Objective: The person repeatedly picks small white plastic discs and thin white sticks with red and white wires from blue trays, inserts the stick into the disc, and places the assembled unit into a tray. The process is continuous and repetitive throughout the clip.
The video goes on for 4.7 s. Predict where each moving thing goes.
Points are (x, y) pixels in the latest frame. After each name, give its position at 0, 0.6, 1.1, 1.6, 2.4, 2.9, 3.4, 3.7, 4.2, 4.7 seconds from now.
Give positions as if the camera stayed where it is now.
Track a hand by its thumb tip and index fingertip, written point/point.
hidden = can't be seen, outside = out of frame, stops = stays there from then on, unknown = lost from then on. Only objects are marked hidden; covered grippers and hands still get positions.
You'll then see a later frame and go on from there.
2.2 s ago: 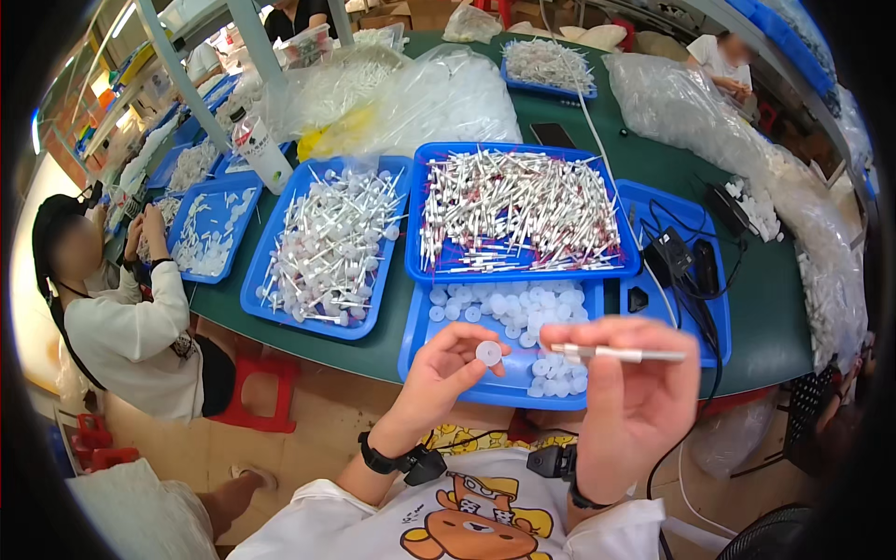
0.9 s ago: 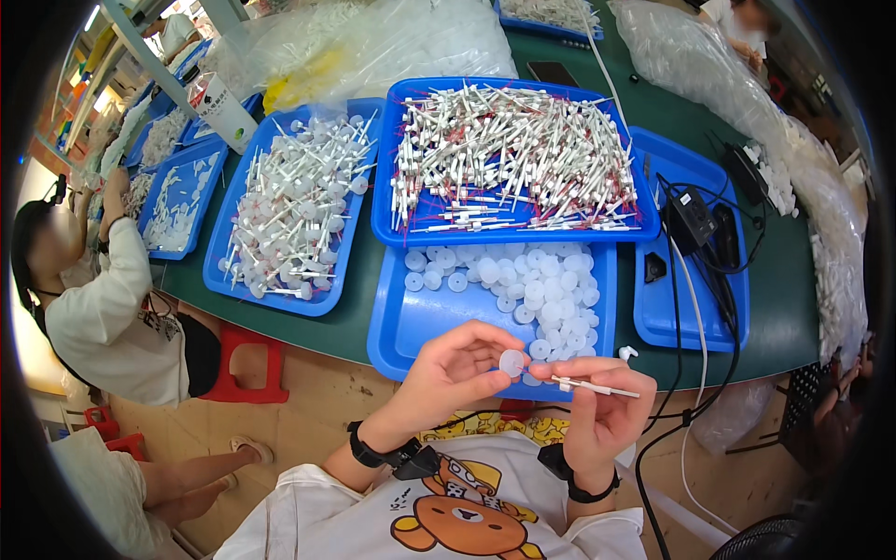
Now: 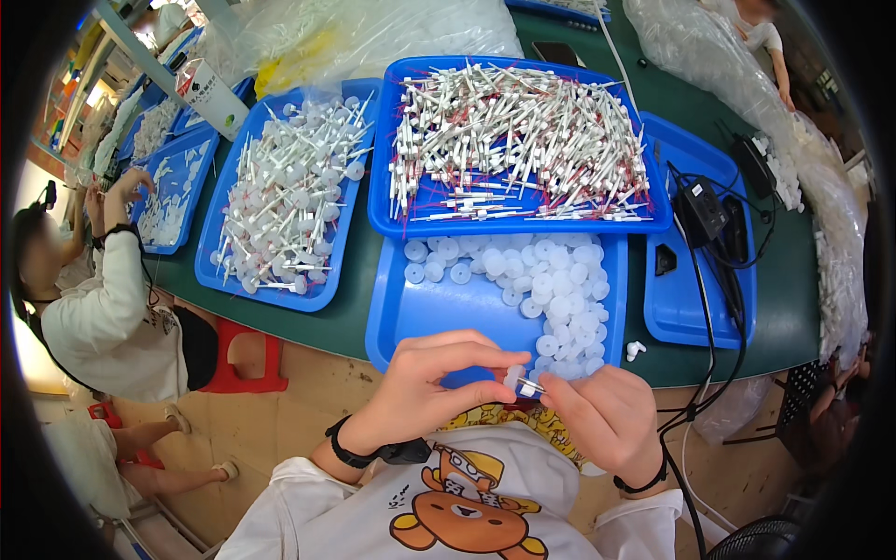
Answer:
translucent white plastic disc: (514, 378) (504, 401) (231, 159) hidden hidden hidden hidden hidden hidden hidden
thin white stick with red wire: (536, 388) (522, 401) (241, 152) hidden hidden hidden hidden hidden hidden hidden
translucent white plastic disc: hidden hidden hidden hidden (544, 341) (515, 330) (529, 344) (541, 368) (542, 380) (544, 378)
thin white stick with red wire: hidden hidden hidden hidden hidden (544, 352) (610, 363) (654, 370) (633, 366) (630, 354)
left hand: (503, 399)/(519, 360) (496, 415)/(511, 388) (241, 170)/(223, 157) (490, 355)/(493, 324) (541, 360)/(548, 330) (515, 350)/(519, 312) (527, 369)/(537, 324) (540, 396)/(551, 351) (541, 406)/(548, 360) (545, 402)/(551, 364)
right hand: (546, 401)/(546, 376) (531, 407)/(512, 410) (590, 378)/(577, 355) (594, 258)/(598, 245) (529, 164)/(528, 155) (565, 373)/(559, 343) (582, 376)/(600, 348) (644, 379)/(643, 355) (630, 372)/(632, 348) (625, 359)/(628, 340)

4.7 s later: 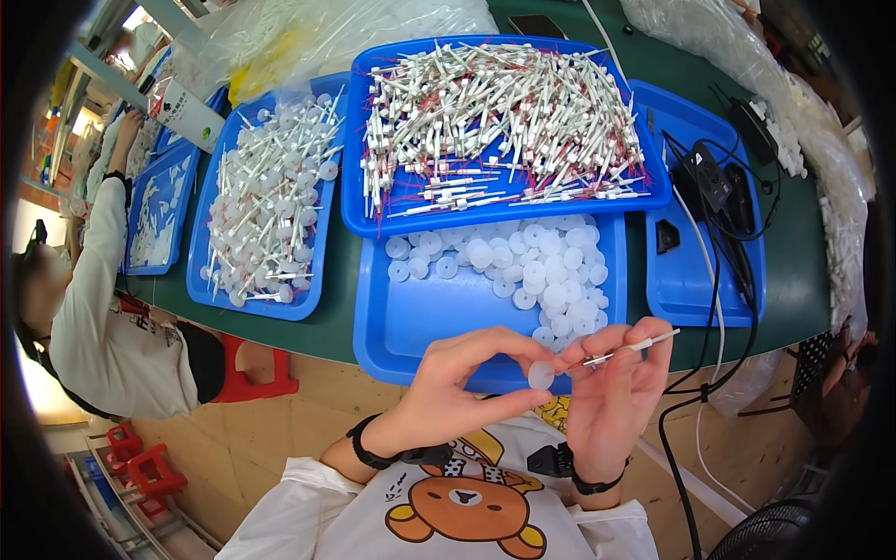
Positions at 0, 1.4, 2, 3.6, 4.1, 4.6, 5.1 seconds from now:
translucent white plastic disc: (540, 375) (536, 357) (538, 394) hidden hidden hidden hidden
thin white stick with red wire: (631, 347) (569, 379) (575, 392) hidden hidden hidden hidden
small white earbud-shaped piece: (638, 334) (638, 334) (638, 334) (636, 337) (627, 312) (628, 297) (627, 300)
left hand: (542, 400)/(547, 360) (528, 380)/(543, 335) (529, 406)/(539, 374) (516, 369)/(502, 356) (519, 362)/(514, 345) (533, 346)/(535, 316) (531, 340)/(519, 320)
right hand: (625, 353)/(629, 330) (543, 384)/(559, 360) (544, 398)/(549, 378) (625, 347)/(641, 329) (620, 326)/(629, 326) (608, 316)/(615, 304) (606, 309)/(614, 304)

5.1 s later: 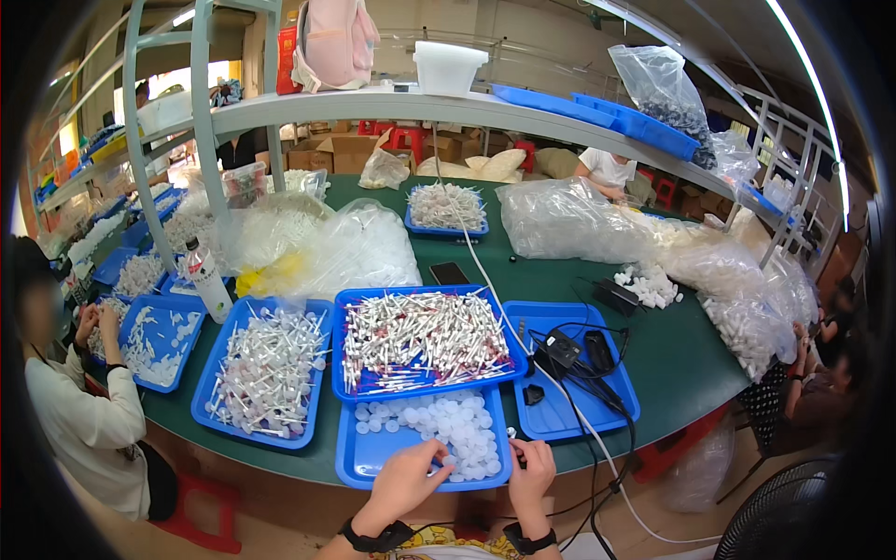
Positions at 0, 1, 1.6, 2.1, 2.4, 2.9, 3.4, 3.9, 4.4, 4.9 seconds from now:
thin white stick with red wire: hidden hidden hidden hidden hidden hidden (497, 371) (516, 356) (485, 447) (483, 454)
left hand: (453, 468)/(443, 458) (447, 470)/(448, 457) (445, 464)/(442, 452) (445, 474)/(442, 460) (445, 475)/(441, 459) (450, 470)/(441, 455) (446, 467)/(438, 453) (448, 470)/(448, 446) (438, 461)/(438, 434) (452, 478)/(450, 443)
right hand: (509, 449)/(512, 443) (545, 536)/(544, 525) (502, 477)/(507, 474) (515, 471)/(518, 464) (500, 449)/(502, 439) (508, 378)/(504, 373) (503, 377)/(500, 373) (521, 361)/(522, 358) (485, 454)/(486, 440) (484, 465)/(483, 448)

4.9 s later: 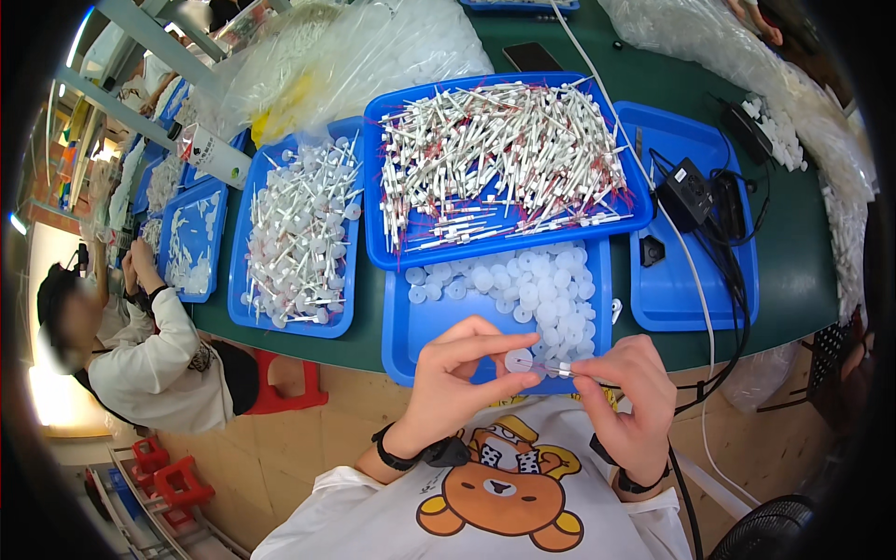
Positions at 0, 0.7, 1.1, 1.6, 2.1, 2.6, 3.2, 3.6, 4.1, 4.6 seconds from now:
translucent white plastic disc: (519, 361) (507, 335) (501, 323) (504, 335) (501, 336) (520, 352) (519, 370) (302, 221) hidden hidden
thin white stick with red wire: (573, 371) (570, 332) (567, 335) (548, 341) (554, 339) (538, 354) (532, 370) (309, 216) hidden hidden
left hand: (526, 386)/(529, 336) (513, 351)/(515, 323) (504, 343)/(503, 312) (507, 352)/(511, 323) (509, 353)/(509, 320) (527, 372)/(526, 338) (523, 387)/(518, 360) (319, 238)/(299, 214) (461, 329)/(461, 290) (467, 321)/(461, 291)
right hand: (570, 384)/(575, 367) (577, 346)/(578, 333) (574, 347)/(574, 336) (554, 350)/(553, 338) (558, 347)/(558, 336) (543, 365)/(545, 345) (525, 379)/(525, 365) (546, 354)/(542, 334) (552, 332)/(550, 325) (466, 237)/(467, 231)

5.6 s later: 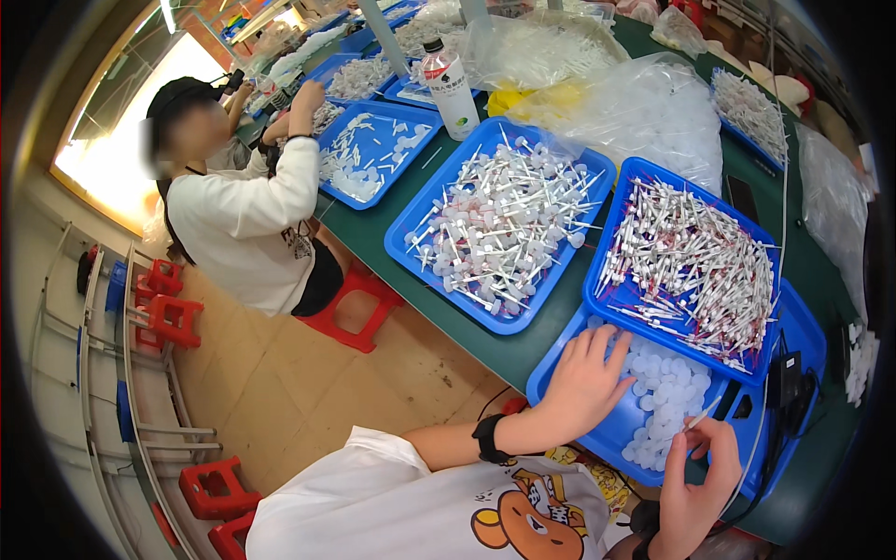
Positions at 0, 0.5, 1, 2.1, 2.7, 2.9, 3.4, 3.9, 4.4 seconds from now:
thin white stick with red wire: (703, 413) (699, 430) (717, 447) (708, 471) (712, 478) (699, 481) (694, 469) (663, 476) (653, 477)
translucent white plastic disc: hidden hidden hidden (628, 409) (641, 432) (640, 437) (637, 441) (642, 449) (631, 451)
left hand: (629, 380)/(630, 338) (641, 401)/(652, 359) (629, 441)/(649, 413) (622, 426)/(641, 395) (638, 418)/(644, 428) (641, 422)/(645, 434) (639, 424)/(645, 436) (637, 444)/(644, 443) (617, 465)/(635, 443)
right hand: (679, 439)/(690, 425) (676, 452)/(686, 442) (694, 467)/(703, 458) (679, 469)/(697, 453) (670, 473)/(696, 460) (661, 468)/(686, 455) (661, 457)/(680, 445) (635, 461)/(659, 451) (629, 464)/(645, 454)

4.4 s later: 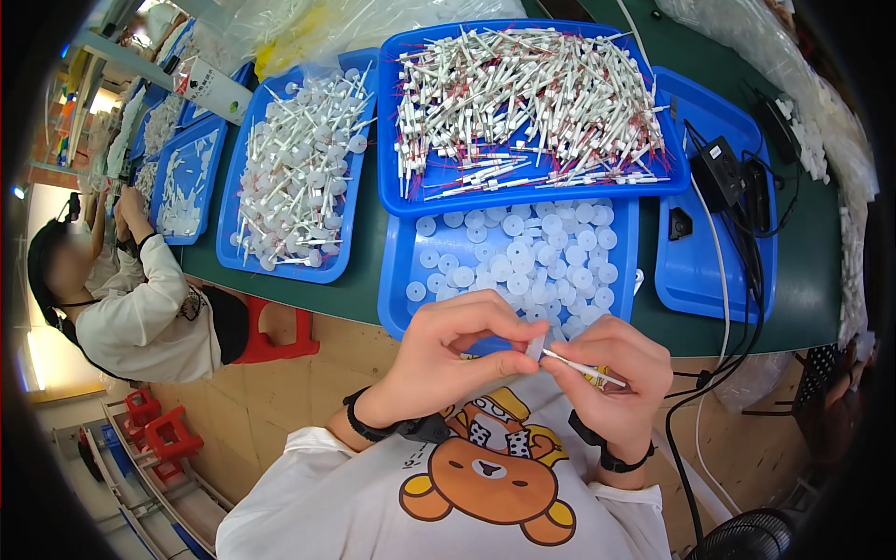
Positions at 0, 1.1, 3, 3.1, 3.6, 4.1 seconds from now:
translucent white plastic disc: hidden hidden (474, 293) (476, 292) (500, 305) (508, 305)
left hand: (527, 370)/(536, 334) (442, 257)/(439, 219) (471, 311)/(465, 269) (475, 312)/(468, 269) (491, 328)/(492, 281) (508, 328)/(501, 284)
right hand: (543, 362)/(551, 345) (553, 337)/(548, 321) (547, 337)/(549, 315) (556, 345)/(560, 323) (566, 342)/(564, 313) (586, 357)/(576, 315)

